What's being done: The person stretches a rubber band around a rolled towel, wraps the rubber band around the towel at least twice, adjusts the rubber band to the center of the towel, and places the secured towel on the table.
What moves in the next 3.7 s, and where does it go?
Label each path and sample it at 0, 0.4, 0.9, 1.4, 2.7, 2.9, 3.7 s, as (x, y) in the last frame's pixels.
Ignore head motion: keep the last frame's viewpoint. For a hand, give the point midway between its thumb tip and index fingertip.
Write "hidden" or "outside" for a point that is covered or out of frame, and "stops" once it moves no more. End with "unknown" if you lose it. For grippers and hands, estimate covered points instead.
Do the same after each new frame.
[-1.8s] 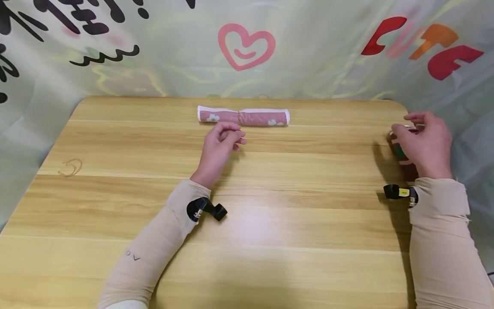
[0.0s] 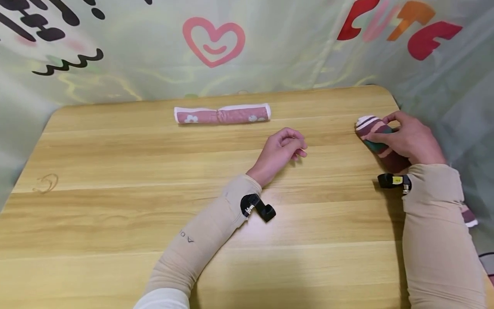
purple and green striped rolled towel: (400, 164) (395, 165) (379, 165) (355, 163) (309, 159) (305, 161) hidden
left hand: (308, 141) (310, 146) (312, 145) (311, 139) (290, 122) (286, 121) unknown
right hand: (380, 131) (374, 133) (352, 131) (328, 127) (298, 124) (294, 127) unknown

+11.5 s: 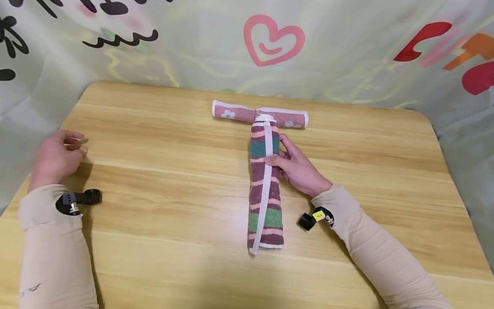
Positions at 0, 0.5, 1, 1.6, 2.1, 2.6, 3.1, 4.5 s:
thin tan rubber band: (81, 154) (81, 154) (85, 152) (91, 151) (92, 148) (113, 138) hidden (230, 120)
left hand: (84, 142) (75, 146) (80, 147) (87, 141) (91, 138) (112, 129) (133, 111) (231, 121)

